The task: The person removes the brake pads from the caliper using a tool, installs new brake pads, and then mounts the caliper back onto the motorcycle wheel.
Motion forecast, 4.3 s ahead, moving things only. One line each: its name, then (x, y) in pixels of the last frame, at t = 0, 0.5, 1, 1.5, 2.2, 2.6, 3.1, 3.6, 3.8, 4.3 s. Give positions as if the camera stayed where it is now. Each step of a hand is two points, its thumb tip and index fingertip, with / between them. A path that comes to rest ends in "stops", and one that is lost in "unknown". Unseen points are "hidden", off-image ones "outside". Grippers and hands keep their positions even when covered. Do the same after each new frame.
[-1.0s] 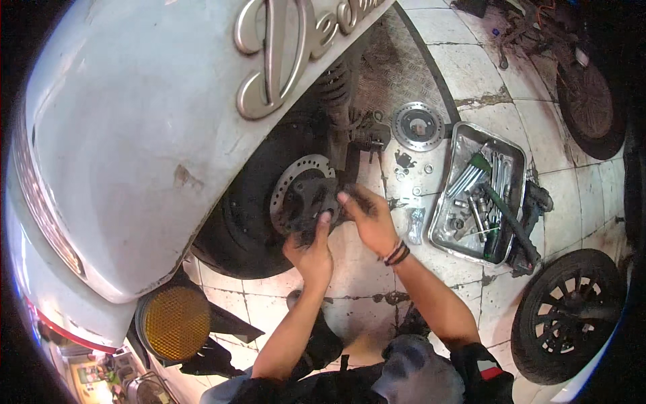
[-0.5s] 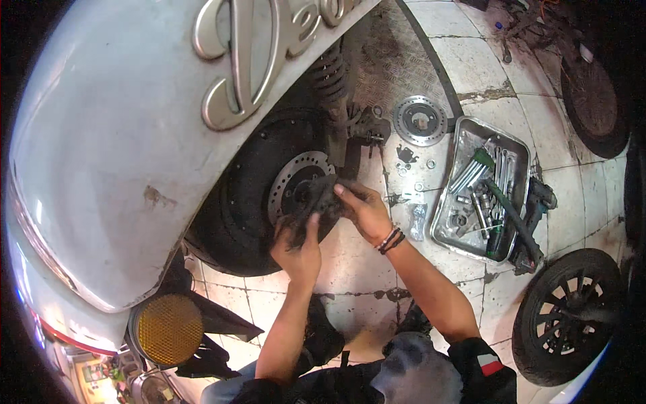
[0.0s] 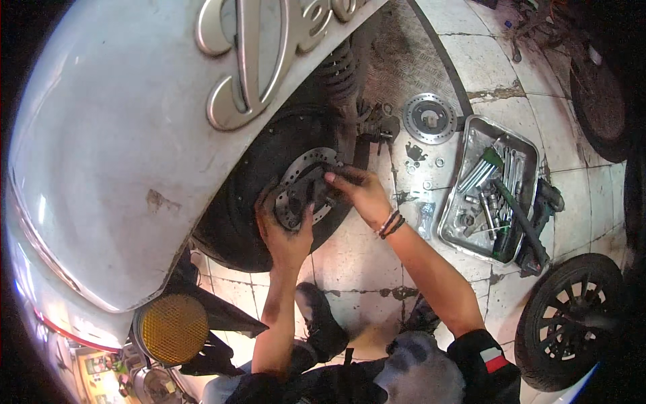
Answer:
small silver axle plate: (419, 195) (419, 195) (416, 196) (414, 197) (397, 207) (329, 211) (322, 213) hidden hidden hidden
left hand: (314, 206)/(282, 187) (315, 198)/(293, 191) (317, 197)/(284, 185) (315, 194)/(293, 192) (311, 195)/(278, 188) (314, 196)/(294, 193) (310, 199)/(296, 194) (314, 195)/(290, 192) (316, 193)/(289, 187) (317, 196)/(284, 190)
right hand: (329, 174)/(328, 175) (334, 171)/(335, 173) (421, 196)/(421, 185) (415, 204)/(421, 190) (392, 204)/(395, 195) (341, 213)/(345, 197) (334, 205)/(336, 187) (358, 202)/(367, 179) (431, 200)/(433, 186) (393, 199)/(402, 187)

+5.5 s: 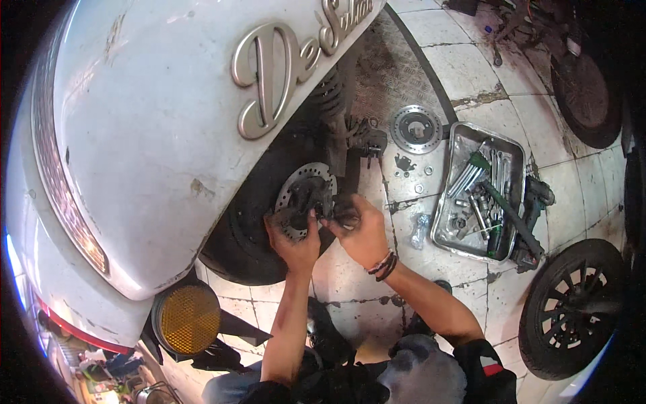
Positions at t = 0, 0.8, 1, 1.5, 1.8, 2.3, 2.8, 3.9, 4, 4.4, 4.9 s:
silver axle nut: (428, 170) (429, 162) (429, 160) (337, 214) (331, 216) (332, 217) (332, 218) (326, 213) stops
left hand: (313, 210)/(293, 209) (308, 211)/(282, 207) (310, 210)/(277, 205) (312, 211)/(292, 211) (311, 210)/(290, 208) (311, 210)/(292, 210) (312, 210)/(292, 210) (312, 210)/(292, 210) (309, 210)/(288, 210) (308, 210)/(282, 206) (307, 285)/(278, 262)
right hand: (329, 220)/(339, 203) (423, 174)/(424, 166) (426, 170)/(426, 164) (338, 225)/(342, 212) (333, 226)/(337, 207) (337, 225)/(335, 207) (336, 224)/(337, 210) (336, 248)/(348, 213) (334, 229)/(355, 202) (336, 228)/(350, 210) (309, 214)/(332, 184)

